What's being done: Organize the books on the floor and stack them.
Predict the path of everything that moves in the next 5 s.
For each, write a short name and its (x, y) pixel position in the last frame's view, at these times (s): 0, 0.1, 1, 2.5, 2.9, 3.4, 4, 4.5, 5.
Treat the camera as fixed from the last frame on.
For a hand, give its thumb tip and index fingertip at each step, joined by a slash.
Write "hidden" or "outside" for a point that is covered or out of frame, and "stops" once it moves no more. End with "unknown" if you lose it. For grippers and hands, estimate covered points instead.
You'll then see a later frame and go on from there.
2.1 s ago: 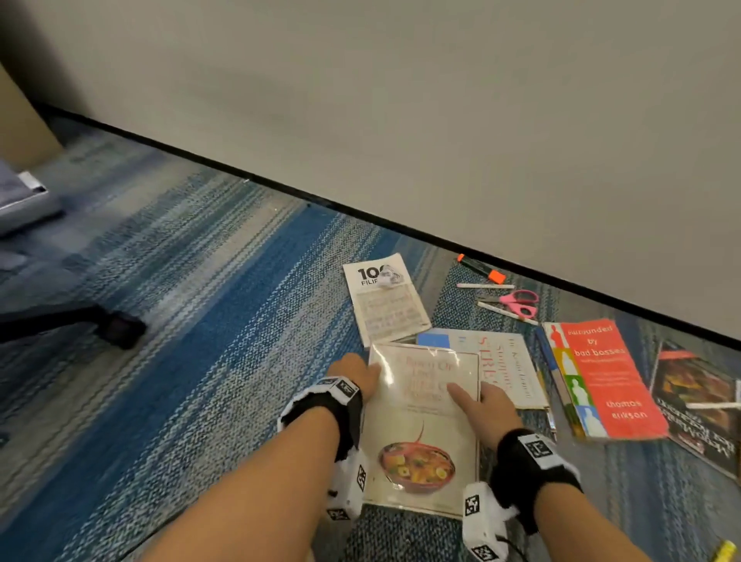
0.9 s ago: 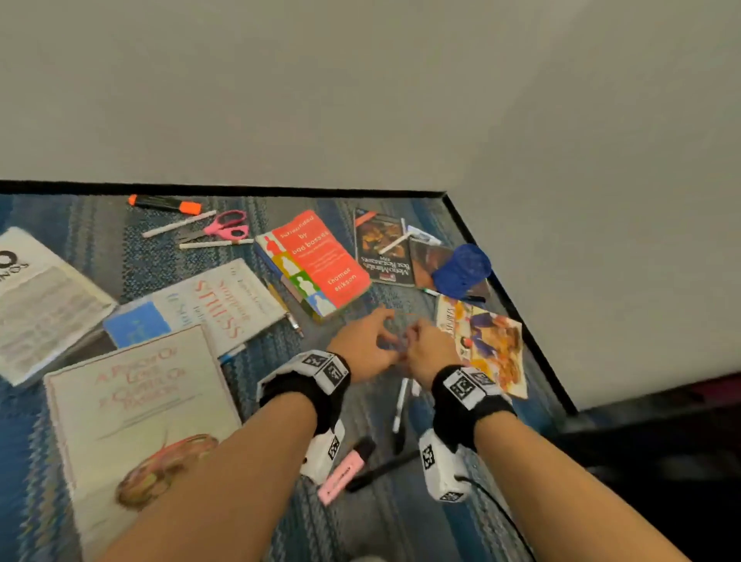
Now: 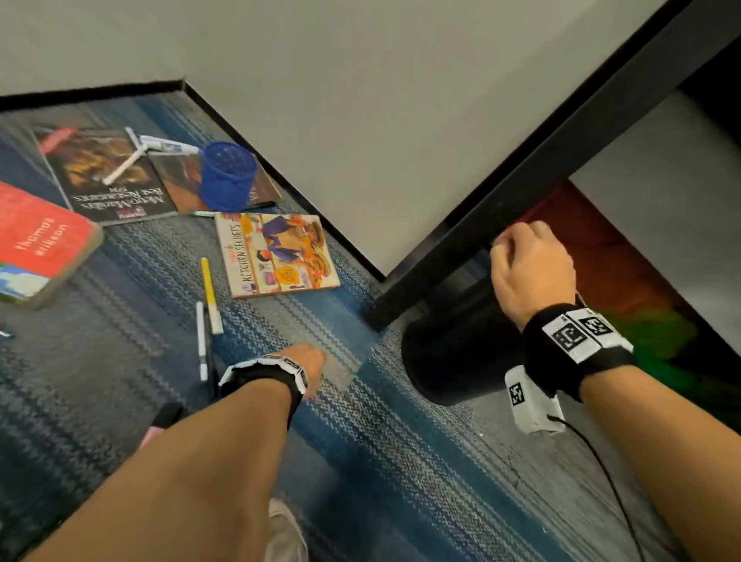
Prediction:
cream cookbook with a bowl on the cover: outside outside outside (66, 380) (85, 377) (93, 366) outside outside outside
Kitchen Secrets cookbook: (277, 253) (277, 253) hidden (280, 242) (296, 254) (265, 215) outside outside outside
left hand: (307, 378)/(317, 361) (303, 355)/(308, 339) outside outside outside outside outside outside outside
right hand: (505, 244)/(506, 248) (418, 228)/(423, 235) outside (231, 248)/(275, 244) (296, 272)/(314, 271) (281, 202)/(278, 200) outside outside outside

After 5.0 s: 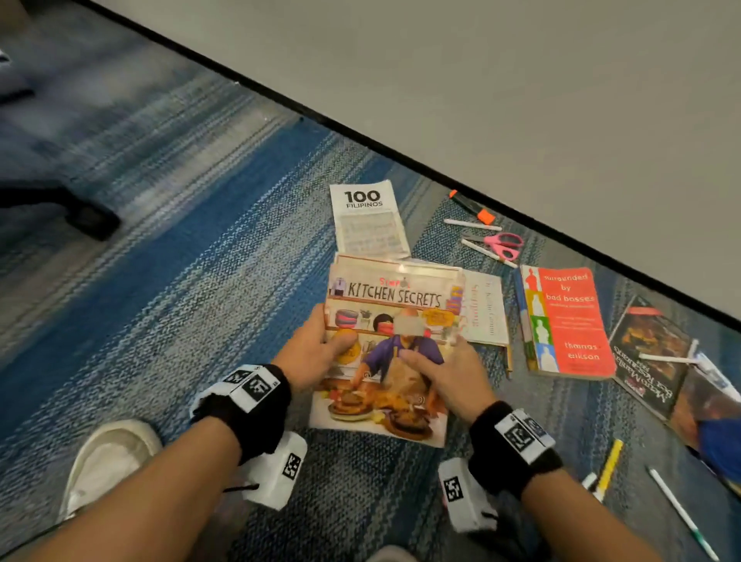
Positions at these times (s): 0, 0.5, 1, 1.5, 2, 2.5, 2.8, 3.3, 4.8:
Kitchen Secrets cookbook: (388, 353) (333, 356) (341, 354) (320, 355) (393, 325) stops
white and blue Stopping Stress book: (480, 307) (452, 299) (456, 298) (373, 303) (338, 355) stops
white 100 Filipinos book: (369, 221) (369, 221) (369, 221) (369, 221) (369, 221) (369, 221) (368, 225) (381, 210) (349, 324)
left hand: (363, 337)/(356, 312) (304, 335)/(285, 326) (306, 334)/(285, 325) (310, 291)/(315, 327) (316, 321)/(293, 319) (377, 260)/(344, 257) (372, 253)/(337, 258) (381, 235)/(369, 223) (342, 301)/(317, 303)
right hand: (406, 352)/(420, 333) (484, 317)/(501, 325) (481, 300)/(495, 310) (401, 231)/(396, 230) (358, 336)/(378, 335) (540, 334)/(586, 327) (544, 348)/(597, 362) (558, 336)/(572, 348) (337, 345)/(384, 341)

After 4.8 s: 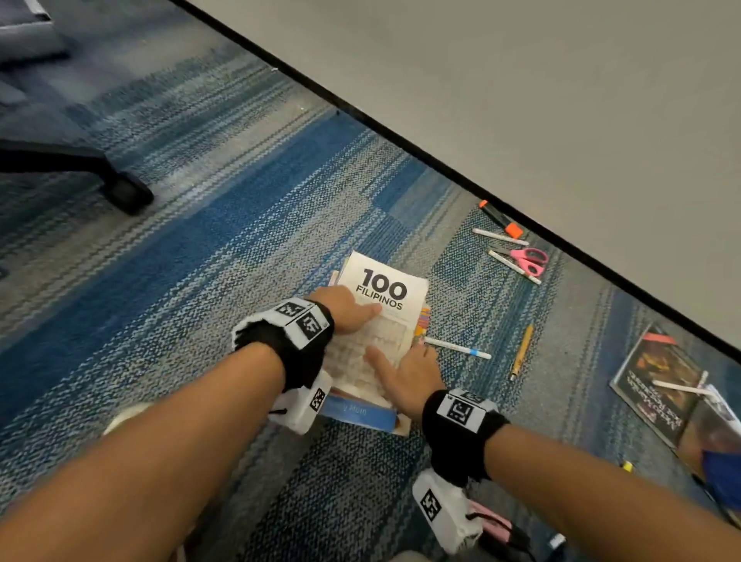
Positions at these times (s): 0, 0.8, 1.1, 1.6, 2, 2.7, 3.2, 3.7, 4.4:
dark Best Restaurants guidebook: (660, 382) (660, 382) (660, 382) (660, 382) (664, 379) (720, 321) (662, 250) (521, 308) (461, 354)
brown The Keys to Tulsa book: (712, 438) (712, 438) (712, 438) (712, 438) (726, 472) outside (575, 317) (510, 366) (500, 357)
left hand: (380, 302)/(349, 300) (608, 387)/(579, 387) (667, 416)/(643, 421) (654, 409)/(628, 391) (652, 393)/(603, 357) outside (697, 251)/(667, 255) (521, 377)/(487, 323) (519, 366)/(503, 335)
right hand: (369, 345)/(410, 344) (740, 501)/outside outside outside outside outside (678, 294)/(677, 275) (553, 371)/(554, 341) (542, 364)/(547, 340)

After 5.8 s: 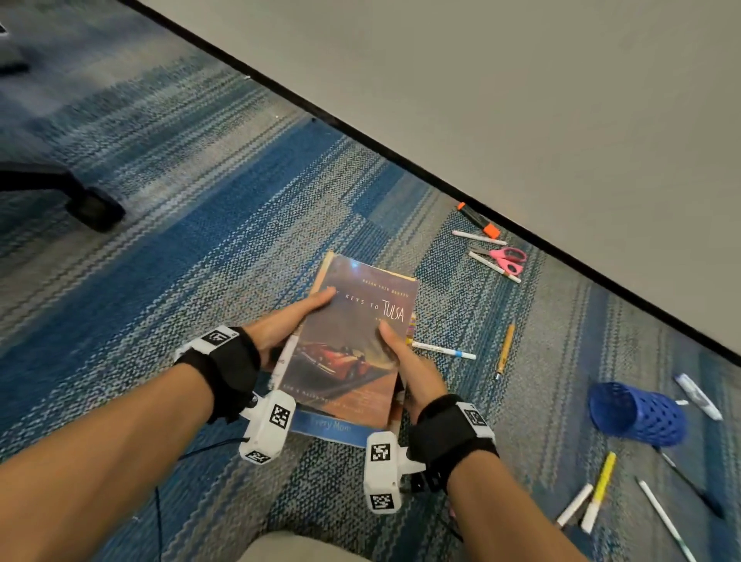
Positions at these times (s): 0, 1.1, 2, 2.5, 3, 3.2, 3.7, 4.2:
white and blue Stopping Stress book: (330, 429) (354, 255) hidden hidden hidden hidden hidden hidden
white 100 Filipinos book: hidden (355, 284) (527, 118) hidden hidden hidden hidden hidden
red Surrounded by Bad Bosses book: hidden (376, 262) (485, 164) hidden hidden hidden hidden hidden
brown The Keys to Tulsa book: (350, 342) (374, 361) (521, 273) hidden hidden hidden hidden hidden
left hand: (339, 290)/(344, 319) (343, 357)/(310, 290) (437, 343)/(376, 225) unknown
right hand: (376, 325)/(371, 340) (379, 367)/(406, 302) (494, 294)/(476, 229) unknown

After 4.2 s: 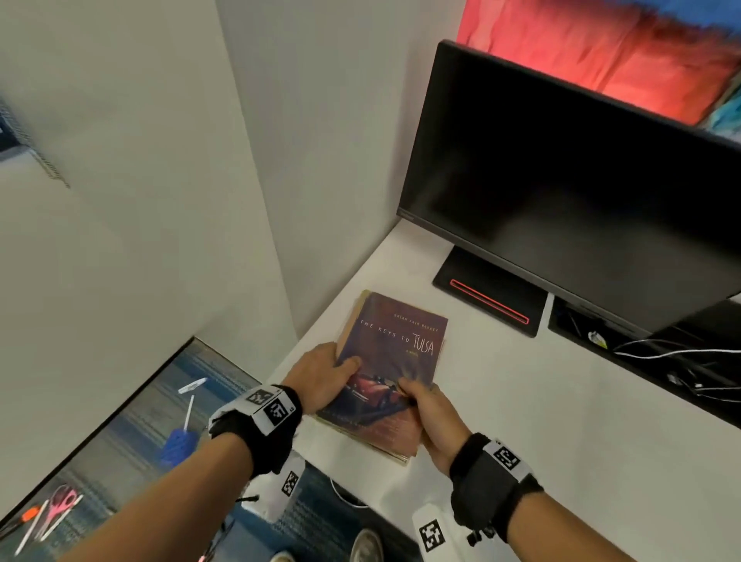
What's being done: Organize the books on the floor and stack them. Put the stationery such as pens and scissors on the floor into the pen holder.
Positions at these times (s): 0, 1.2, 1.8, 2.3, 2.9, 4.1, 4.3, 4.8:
brown The Keys to Tulsa book: (384, 371) (347, 315) hidden hidden hidden hidden hidden hidden
yellow and white marker: hidden hidden (190, 490) (190, 490) (225, 484) (237, 432) (228, 430) (224, 423)
white marker with gray band: (206, 508) (206, 508) (206, 508) (206, 508) (215, 506) hidden hidden (225, 423)
left hand: (359, 358)/(346, 366) (222, 371)/(221, 398) outside outside (205, 522)/(201, 519) (181, 506)/(181, 509) (185, 487)/(183, 487) (182, 455)/(162, 448)
right hand: (399, 379)/(391, 378) (363, 342)/(361, 332) outside (208, 518)/(212, 513) (233, 498)/(226, 494) (226, 441)/(245, 434) (226, 439)/(239, 434) (225, 429)/(238, 424)

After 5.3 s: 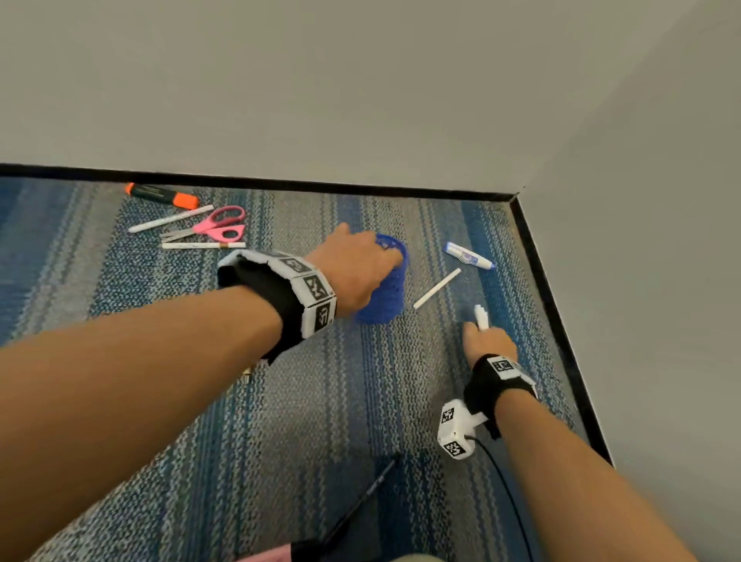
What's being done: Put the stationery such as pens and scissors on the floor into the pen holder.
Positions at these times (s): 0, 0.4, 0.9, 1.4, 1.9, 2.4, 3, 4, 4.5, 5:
blue mesh pen holder: (382, 282) (381, 310) (358, 308) (420, 349) (453, 365) (428, 361) (437, 350) (133, 482) (216, 479) (145, 479)
yellow and white marker: (484, 319) (479, 335) (472, 362) (509, 405) (587, 439) (608, 452) (501, 363) (177, 507) (251, 532) (184, 522)
white marker with gray band: (479, 316) (477, 319) (473, 324) (493, 354) (599, 386) (646, 406) (500, 362) (189, 491) (246, 516) (188, 509)
white marker with teal band: hidden hidden (465, 317) (483, 351) (578, 376) (622, 390) (497, 342) (183, 472) (189, 479) (195, 486)
plain white pen: (437, 289) (441, 281) (451, 342) (454, 348) (519, 359) (508, 375) hidden (169, 471) hidden hidden
black ballpoint pen: (473, 332) (468, 318) (462, 297) (503, 340) (567, 408) (605, 402) hidden (218, 473) (220, 485) (221, 495)
black ballpoint pen: (362, 501) (362, 501) (362, 501) (362, 501) (362, 501) (362, 501) (362, 501) (343, 515) (267, 458) (209, 455)
left hand: (376, 275)/(393, 259) (366, 337)/(398, 327) (349, 338)/(355, 307) (397, 388)/(464, 306) (458, 411)/(499, 323) (432, 409)/(471, 345) (438, 422)/(454, 316) (130, 556)/(151, 432) outside/(239, 453) outside/(177, 435)
right hand: (469, 327)/(481, 344) (431, 308)/(420, 291) (449, 316)/(447, 335) (452, 362)/(465, 360) (525, 375)/(538, 369) (553, 377)/(557, 385) (506, 380)/(512, 359) (354, 523)/(342, 488) (264, 510)/(272, 463) outside

